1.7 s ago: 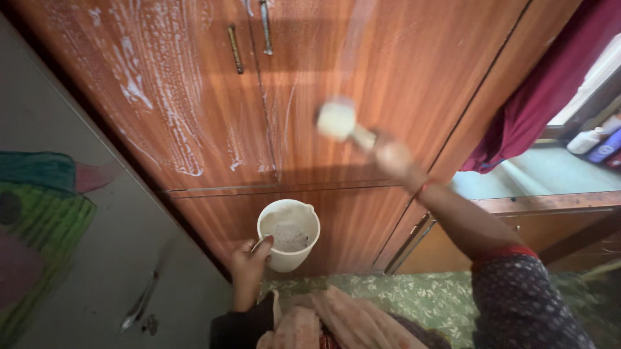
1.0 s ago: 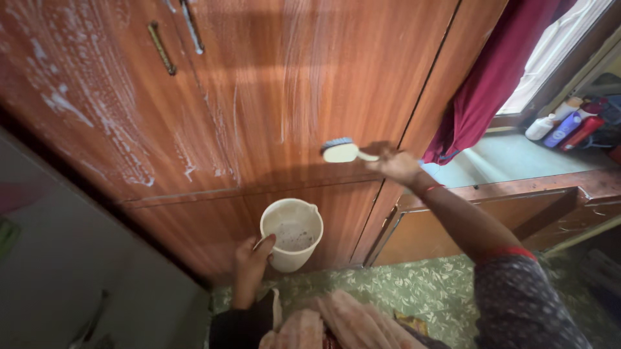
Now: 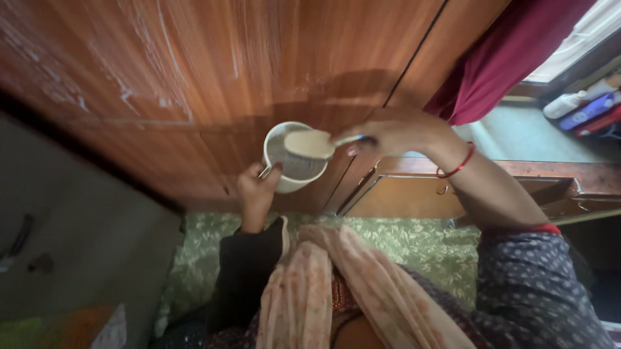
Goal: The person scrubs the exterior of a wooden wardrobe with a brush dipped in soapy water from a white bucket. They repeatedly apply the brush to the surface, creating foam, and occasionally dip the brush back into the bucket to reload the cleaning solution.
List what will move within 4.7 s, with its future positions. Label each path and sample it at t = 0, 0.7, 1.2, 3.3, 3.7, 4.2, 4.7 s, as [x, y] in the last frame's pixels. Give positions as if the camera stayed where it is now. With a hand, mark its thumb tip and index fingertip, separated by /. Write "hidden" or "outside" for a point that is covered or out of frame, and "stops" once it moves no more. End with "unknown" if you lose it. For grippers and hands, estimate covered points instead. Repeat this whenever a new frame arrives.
white plastic mug: [294, 161] [297, 158] [335, 140] [307, 138] [317, 130] [306, 128] [294, 114]
cream scrub brush: [320, 144] [318, 141] [383, 92] hidden outside outside hidden
left hand: [279, 166]/[274, 175] [279, 160]/[273, 174] [313, 140]/[309, 152] [285, 138]/[285, 148] [294, 129]/[291, 140] [284, 125]/[283, 135] [270, 119]/[270, 127]
right hand: [356, 151]/[332, 141] [355, 158]/[337, 143] [404, 128]/[399, 111] unknown

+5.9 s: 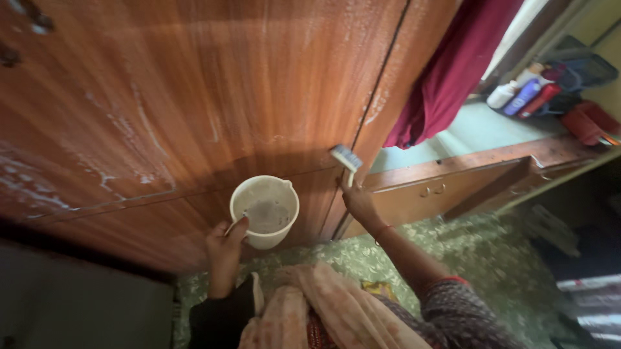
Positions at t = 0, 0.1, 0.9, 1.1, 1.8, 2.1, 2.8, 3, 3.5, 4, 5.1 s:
white plastic mug: [264, 211] [265, 210] [318, 180] [318, 181] [266, 212] [226, 232] [186, 228] [144, 241] [156, 243] [145, 274] [61, 279]
cream scrub brush: [347, 163] [358, 155] [433, 74] [409, 90] [288, 165] [270, 101] [254, 200] [243, 231] [258, 161] [106, 266] [50, 293]
left hand: [243, 221]/[245, 230] [245, 220]/[246, 230] [297, 186]/[294, 196] [296, 188]/[294, 197] [248, 224]/[247, 234] [212, 251]/[215, 263] [165, 256]/[164, 274] [124, 270]/[128, 289] [136, 264]/[137, 280] [129, 296]/[130, 307] [46, 309]/[55, 314]
right hand: [351, 189]/[345, 168] [356, 185]/[355, 163] [423, 67]/[426, 61] [395, 127]/[398, 114] [314, 175]/[305, 167] [289, 141]/[280, 128] [284, 220]/[280, 212] [230, 233]/[225, 228] [266, 183]/[256, 172] [146, 264]/[119, 259] [97, 285]/[70, 284]

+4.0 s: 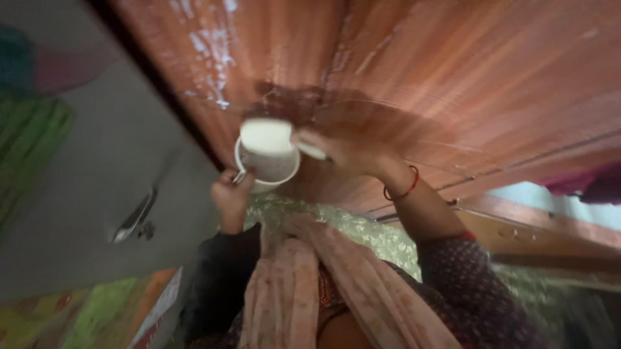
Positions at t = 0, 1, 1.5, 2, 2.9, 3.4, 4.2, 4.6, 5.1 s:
white plastic mug: [267, 163] [221, 131] [219, 132] [228, 139] [252, 141] [283, 140] [283, 135] [296, 137] [310, 137]
cream scrub brush: [278, 139] [221, 138] [180, 45] [247, 43] [341, 40] outside outside outside outside
left hand: [250, 173]/[246, 182] [205, 149]/[205, 156] [202, 145]/[202, 157] [210, 149]/[208, 158] [232, 145]/[225, 155] [263, 140]/[257, 147] [263, 136]/[255, 144] [276, 134]/[267, 143] [289, 134]/[280, 144]
right hand: [305, 154]/[289, 138] [254, 151]/[235, 139] [221, 79]/[195, 30] unknown

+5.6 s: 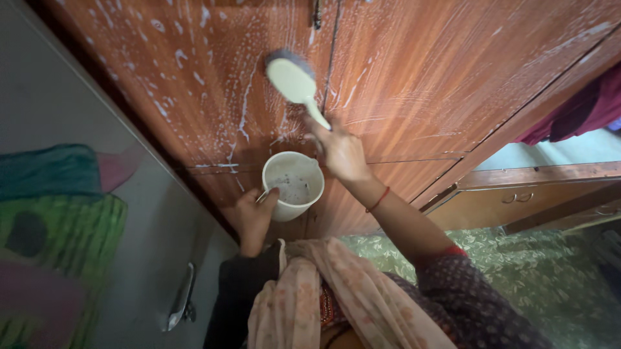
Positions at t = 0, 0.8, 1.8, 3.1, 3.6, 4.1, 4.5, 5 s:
white plastic mug: [292, 185] [301, 190] [318, 192] [323, 196] [313, 201] [291, 202] [267, 205] [261, 206]
cream scrub brush: [296, 85] [442, 58] [465, 50] [385, 139] [361, 145] [329, 150] [329, 147] [298, 145]
left hand: [274, 190]/[268, 204] [284, 195]/[281, 204] [301, 195]/[293, 206] [303, 200]/[297, 210] [294, 205]/[287, 216] [272, 210]/[264, 222] [249, 218]/[246, 229] [244, 221]/[239, 238]
right hand: [322, 143]/[309, 124] [417, 123]/[418, 108] [432, 117]/[434, 102] [384, 177]/[383, 164] [370, 182]/[368, 170] [356, 186]/[344, 168] [338, 181]/[333, 166] [314, 172]/[309, 166]

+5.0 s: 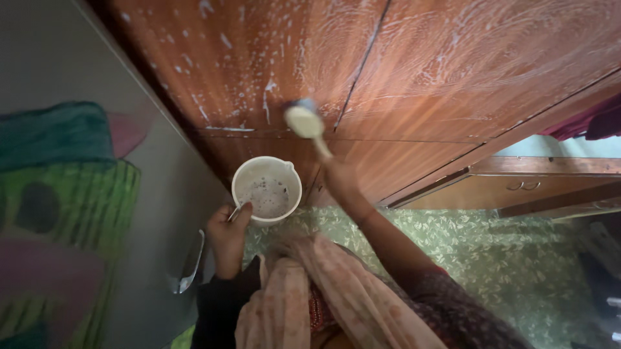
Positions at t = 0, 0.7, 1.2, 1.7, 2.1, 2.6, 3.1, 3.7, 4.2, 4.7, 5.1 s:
white plastic mug: [266, 190] [250, 195] [228, 204] [210, 215] [217, 214] [246, 208] [265, 199] [293, 197] [308, 196] [321, 191] [339, 192]
cream scrub brush: [308, 125] [249, 63] [201, 85] [194, 133] [292, 142] [277, 146] [304, 145] [323, 143] [352, 149] [364, 134] [422, 153]
left hand: [248, 205]/[242, 223] [234, 212]/[230, 228] [213, 224]/[212, 239] [194, 235]/[192, 253] [200, 236]/[196, 255] [227, 226]/[224, 239] [246, 219]/[243, 228] [273, 213]/[268, 228] [290, 211]/[288, 224] [301, 205]/[295, 220] [318, 201]/[310, 212]
right hand: [324, 155]/[318, 148] [296, 123]/[279, 104] [251, 131]/[245, 126] [238, 164]/[228, 152] [316, 167]/[300, 157] [312, 173]/[294, 158] [341, 167]/[320, 156] [356, 172]/[343, 162] [382, 176]/[366, 161] [385, 168]/[381, 163] [415, 178]/[415, 167]

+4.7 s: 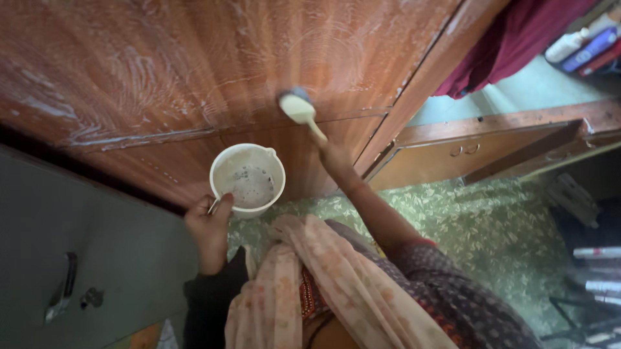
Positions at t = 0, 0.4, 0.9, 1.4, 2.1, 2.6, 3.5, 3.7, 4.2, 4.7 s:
white plastic mug: [247, 180] [268, 177] [297, 176] [300, 180] [302, 173] [307, 168] [313, 165] [314, 165] [315, 165] [310, 164]
cream scrub brush: [300, 111] [357, 122] [363, 129] [361, 129] [436, 96] [429, 97] [440, 73] [419, 62] [434, 21] outside
left hand: [228, 198]/[223, 215] [247, 190]/[241, 203] [275, 184]/[270, 194] [279, 185]/[272, 196] [281, 181]/[275, 191] [285, 176]/[277, 190] [290, 172]/[287, 181] [292, 171]/[287, 181] [293, 173]/[287, 184] [287, 170]/[282, 181]
right hand: [327, 142]/[322, 138] [354, 148]/[354, 137] [362, 157]/[365, 147] [355, 162]/[359, 153] [405, 133]/[414, 117] [407, 131]/[412, 115] [421, 114]/[424, 96] [408, 114]/[410, 94] [416, 93]/[416, 71] [430, 61]/[433, 38]

